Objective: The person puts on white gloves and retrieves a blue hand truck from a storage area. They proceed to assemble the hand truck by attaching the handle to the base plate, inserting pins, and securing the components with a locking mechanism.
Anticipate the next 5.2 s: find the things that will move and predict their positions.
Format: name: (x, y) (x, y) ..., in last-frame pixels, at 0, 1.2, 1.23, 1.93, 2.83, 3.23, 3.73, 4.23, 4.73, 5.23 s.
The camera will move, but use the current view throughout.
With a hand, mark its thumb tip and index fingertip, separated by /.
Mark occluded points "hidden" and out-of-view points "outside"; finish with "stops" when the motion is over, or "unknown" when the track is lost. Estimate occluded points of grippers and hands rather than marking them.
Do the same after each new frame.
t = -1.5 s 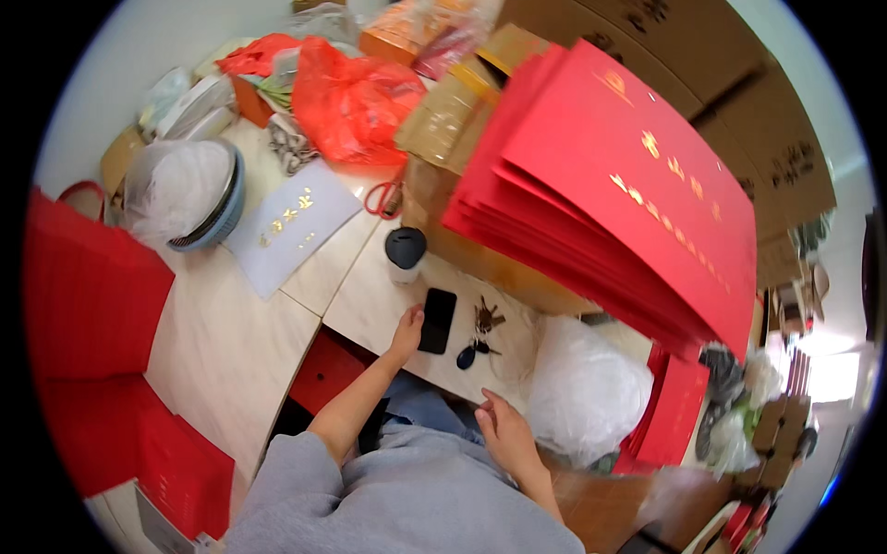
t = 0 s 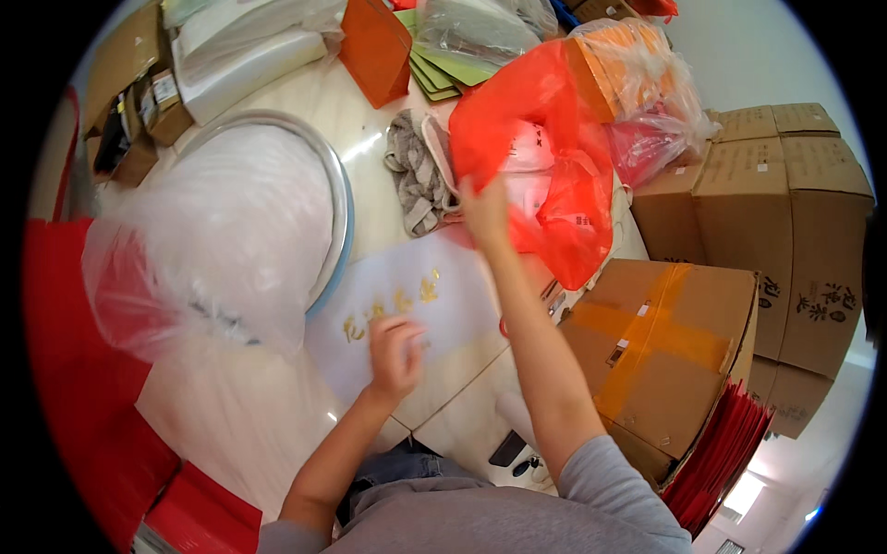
large red plastic bag: (538, 159) (513, 161) stops
clear plastic glove packet: (525, 173) (511, 163) (517, 167) (514, 175) (506, 185) (506, 186) (504, 179) stops
white cotton glove: hidden hidden hidden hidden hidden hidden hidden (543, 220) (528, 321) (451, 232)
white cotton glove: hidden hidden hidden hidden hidden hidden hidden (587, 284) (569, 431) (492, 510)
left hand: (409, 334)/(409, 323) (491, 144)/(492, 138) (493, 149)/(496, 141) (512, 187)/(511, 179) (505, 181)/(497, 179) (501, 189)/(493, 187) (497, 187)/(489, 180) (491, 205)/(480, 184) (492, 312)/(488, 300) (430, 318)/(415, 309)
right hand: (452, 182)/(465, 171) (497, 179)/(496, 167) (499, 176)/(498, 166) (505, 167)/(502, 171) (505, 204)/(504, 210) (490, 192)/(502, 196) (505, 193)/(512, 195) (618, 257)/(603, 248) (598, 382)/(575, 396) (505, 479)/(497, 482)

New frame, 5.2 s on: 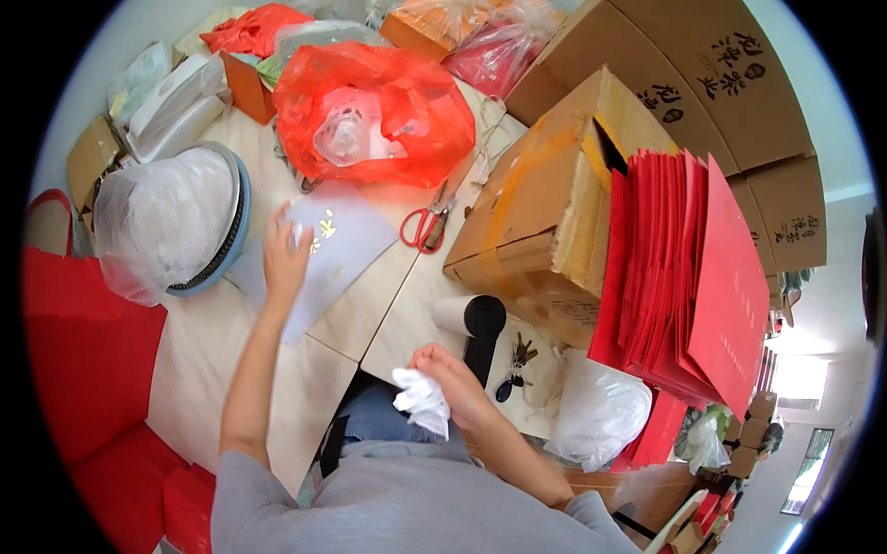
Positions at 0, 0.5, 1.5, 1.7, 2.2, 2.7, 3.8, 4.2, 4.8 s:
white cotton glove: (321, 172) (310, 170) (403, 316) (515, 432) (578, 536) (601, 544) outside (627, 552) (664, 537)
white cotton glove: (423, 400) (458, 429) (449, 436) (485, 482) outside (586, 552) hidden hidden hidden
left hand: (311, 226)/(302, 225) (357, 153)/(351, 148) (373, 288)/(355, 317) (512, 413)/(497, 419) (589, 522)/(582, 515) (607, 538)/(593, 545) outside/(607, 553) (628, 546)/(623, 549) (667, 532)/(663, 536)
right hand: (421, 357)/(415, 364) (470, 399)/(464, 401) (456, 409)/(448, 399) (521, 454)/(484, 425) outside/(586, 549) (590, 544)/(593, 545) outside outside (659, 540)/(659, 542)

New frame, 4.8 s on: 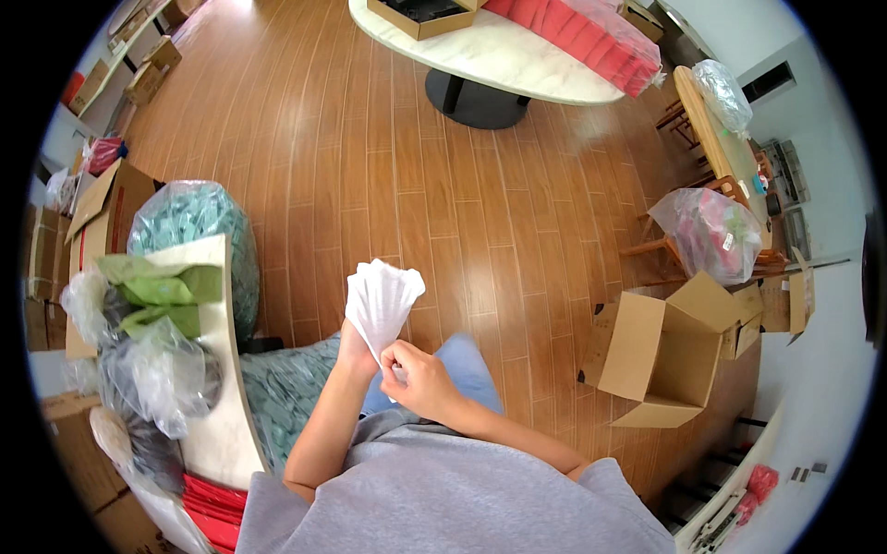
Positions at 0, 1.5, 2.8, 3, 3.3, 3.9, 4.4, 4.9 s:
white cotton glove: (381, 299) (224, 46) (181, 8) (171, 12) hidden hidden hidden hidden
white cotton glove: hidden hidden (202, 11) (194, 11) outside outside (166, 3) outside
left hand: (360, 283)/(384, 270) (224, 38)/(230, 34) (168, 8)/outside (163, 8)/(168, 2) (158, 7)/(174, 0) (171, 1)/(174, 1) (158, 4)/(162, 3) outside
right hand: (387, 376)/(393, 367) (237, 70)/(235, 63) (194, 14)/(197, 14) (187, 14)/(190, 14) outside outside (170, 3)/(169, 6) outside

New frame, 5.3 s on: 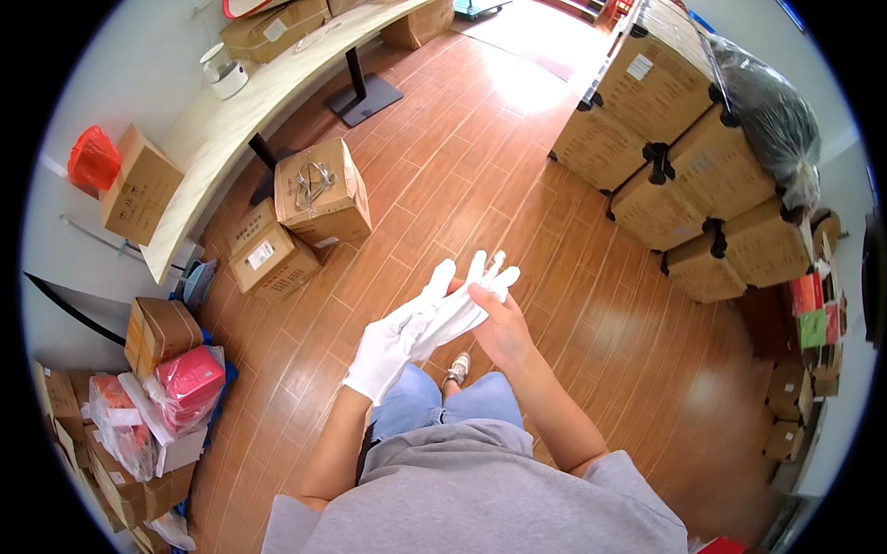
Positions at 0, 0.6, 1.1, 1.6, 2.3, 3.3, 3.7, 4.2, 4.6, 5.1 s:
white cotton glove: (462, 305) (394, 124) (438, 63) (479, 41) (490, 12) outside outside outside outside outside
left hand: (424, 317)/(431, 304) (389, 117)/(403, 123) (416, 56)/(420, 68) (471, 37)/(468, 41) (496, 3)/(493, 6) outside outside outside outside outside
right hand: (472, 286)/(459, 273) (403, 140)/(407, 129) (453, 64)/(448, 70) (491, 42)/(493, 42) (486, 18)/(484, 19) outside outside outside outside outside

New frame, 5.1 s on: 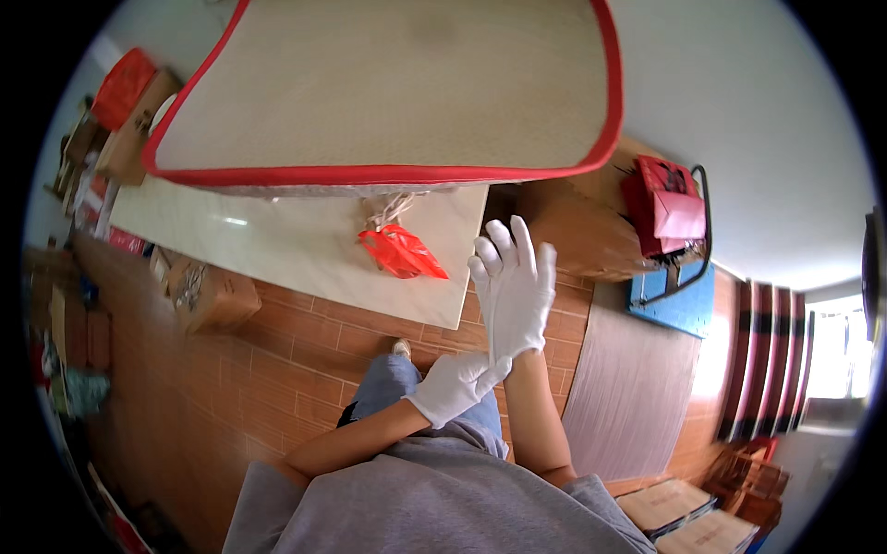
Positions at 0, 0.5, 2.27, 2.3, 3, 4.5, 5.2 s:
small red plastic bag: (402, 253) (395, 253) (432, 267) (432, 267) (434, 269) (407, 273) (407, 273)
small black pins: hidden hidden (425, 271) (425, 271) (435, 272) (413, 303) (569, 366)
left hand: (503, 368)/(497, 365) (385, 245)/(369, 255) (391, 262)/(391, 252) (391, 262)/(391, 251) (392, 258)/(392, 245) (425, 293)/(437, 288) (585, 347)/(594, 350)
right hand: (545, 249)/(511, 222) (414, 259)/(422, 253) (422, 264)/(424, 266) (426, 265)/(429, 266) (443, 267)/(445, 277) (427, 317)/(435, 299) (655, 425)/(657, 416)

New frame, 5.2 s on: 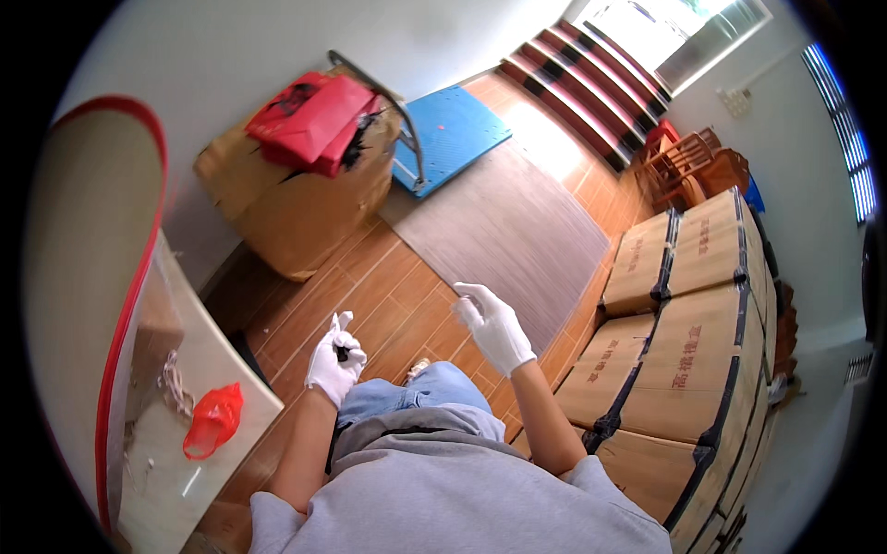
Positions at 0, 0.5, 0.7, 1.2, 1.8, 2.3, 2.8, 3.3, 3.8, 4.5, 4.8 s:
small black pins: (341, 352) (377, 260) (376, 236) (389, 173) hidden hidden hidden hidden hidden hidden hidden
blue hand truck: (443, 138) (443, 138) (440, 133) (439, 136) (444, 133) (458, 121) (458, 136) (467, 145) (465, 150) (449, 150) (452, 147)
left hand: (335, 322)/(345, 314) (370, 234)/(380, 232) (368, 212)/(377, 210) (378, 161)/(384, 158) (428, 165)/(433, 167) (425, 166)/(431, 177) (471, 121)/(464, 140) (492, 110)/(491, 128) (492, 91)/(493, 107) (507, 59)/(507, 68) (510, 50)/(511, 58)
right hand: (460, 304)/(459, 289) (435, 157)/(436, 150) (415, 135)/(418, 128) (409, 110)/(413, 113) (441, 74)/(442, 77) (473, 32)/(481, 31) (572, 2)/(577, 5) outside/(593, 1) (594, 23)/(597, 25) (582, 34)/(584, 36) (593, 44)/(595, 45)

